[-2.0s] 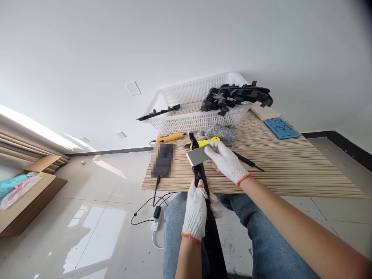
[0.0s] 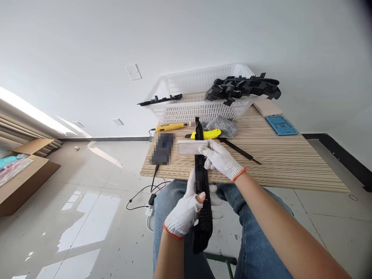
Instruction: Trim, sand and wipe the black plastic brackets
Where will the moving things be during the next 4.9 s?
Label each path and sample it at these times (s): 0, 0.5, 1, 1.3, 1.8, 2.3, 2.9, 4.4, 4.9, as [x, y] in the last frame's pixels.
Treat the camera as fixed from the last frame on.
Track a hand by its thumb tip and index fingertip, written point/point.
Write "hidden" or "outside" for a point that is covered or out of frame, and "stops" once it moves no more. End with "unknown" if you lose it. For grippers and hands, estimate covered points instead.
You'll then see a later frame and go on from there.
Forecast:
long black plastic bracket: [202, 183] [200, 183] [198, 181] [196, 179] hidden hidden [193, 170] hidden [194, 184]
gray and white sanding sponge: [193, 147] [207, 154] [204, 148] [199, 152] [197, 149] [189, 155] [194, 148] [193, 150] [193, 155]
left hand: [207, 192]/[196, 172] [206, 186]/[193, 174] [203, 182]/[190, 171] [201, 182]/[190, 171] unknown
right hand: [200, 147]/[202, 149] [211, 146]/[213, 139] [207, 148]/[211, 142] [206, 147]/[208, 143] [205, 142]/[206, 143] [195, 150]/[196, 148] [203, 150]/[199, 144] [199, 149]/[203, 141] [198, 152]/[200, 144]

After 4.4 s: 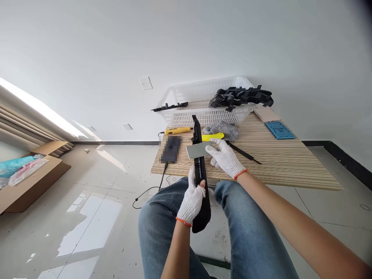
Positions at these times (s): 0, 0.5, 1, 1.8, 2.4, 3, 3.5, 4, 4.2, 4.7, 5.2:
long black plastic bracket: hidden [200, 180] [196, 165] [192, 159] [194, 146] [191, 146] [187, 145] [187, 144] [188, 144] [186, 144] [184, 143]
gray and white sanding sponge: [199, 150] [199, 154] [204, 143] [201, 172] [206, 145] [197, 157] [198, 150] [199, 162] [201, 151] [202, 147] [194, 162]
right hand: [205, 149]/[208, 143] [204, 151]/[205, 145] [207, 149]/[208, 140] [202, 165]/[207, 163] [206, 143]/[206, 136] [198, 146]/[197, 136] [197, 151]/[199, 132] [198, 150]/[196, 135] [199, 146]/[201, 130] [200, 147]/[200, 140] [191, 155]/[194, 151]

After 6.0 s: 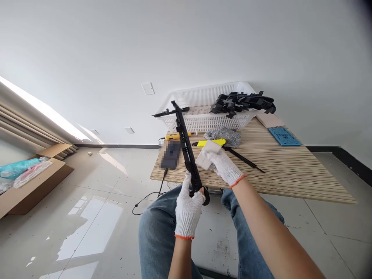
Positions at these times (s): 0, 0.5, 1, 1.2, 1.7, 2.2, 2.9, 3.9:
gray and white sanding sponge: [208, 155] [205, 157] [202, 160] [200, 161] [198, 166] [203, 162] [209, 155] [203, 155]
left hand: [199, 190]/[186, 174] [199, 190]/[185, 176] [201, 191]/[188, 175] [201, 191]/[188, 174] [201, 191]/[188, 175] [201, 191]/[188, 176] [201, 191]/[188, 177] [201, 183]/[189, 166]

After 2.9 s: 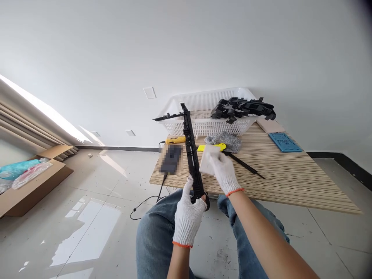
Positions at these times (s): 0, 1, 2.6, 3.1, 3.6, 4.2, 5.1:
long black plastic bracket: [192, 154] [192, 156] [192, 150] [191, 149] [193, 147] [192, 149] [197, 147]
left hand: [201, 197]/[188, 181] [201, 189]/[189, 171] [202, 191]/[188, 174] [203, 191]/[189, 175] [203, 180]/[193, 166] [203, 187]/[194, 172] [201, 187]/[197, 174]
right hand: [203, 156]/[201, 161] [202, 159]/[205, 168] [206, 152]/[203, 154] [200, 161]/[200, 154] [216, 151]/[213, 142] [203, 156]/[202, 155] [202, 158]/[206, 162]

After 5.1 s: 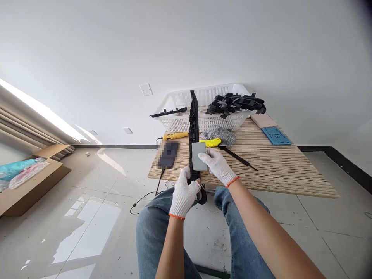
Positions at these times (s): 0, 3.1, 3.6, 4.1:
long black plastic bracket: [194, 143] [194, 155] [195, 151] [197, 147]
gray and white sanding sponge: [199, 156] [200, 150] [202, 147] [204, 150]
right hand: [198, 153]/[203, 156] [192, 160]/[200, 146] [195, 156]/[201, 145] [204, 151]/[205, 159]

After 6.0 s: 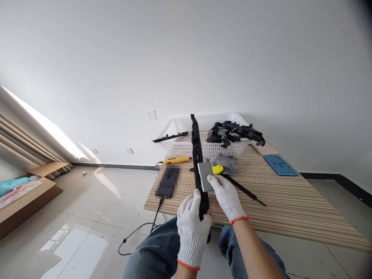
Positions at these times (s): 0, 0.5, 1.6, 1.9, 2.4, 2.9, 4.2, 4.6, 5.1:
long black plastic bracket: [198, 172] [198, 172] [196, 170] [192, 158] [192, 153] [195, 155] stops
gray and white sanding sponge: [206, 177] [206, 177] [204, 176] [217, 172] [204, 183] [207, 188] [207, 188] [207, 191] [204, 201]
left hand: [201, 212]/[197, 191] [200, 211]/[197, 191] [197, 214]/[197, 200] [195, 199]/[194, 183] [194, 201]/[195, 181] [198, 205]/[201, 189] [203, 206]/[203, 187] [202, 204]/[203, 186] [203, 201]/[203, 186]
right hand: [208, 177]/[206, 183] [207, 177]/[206, 184] [204, 176]/[214, 189] [212, 175]/[214, 178] [202, 183]/[202, 177] [205, 188]/[209, 174] [209, 181]/[211, 177] [210, 183]/[211, 179] [207, 189]/[208, 184]

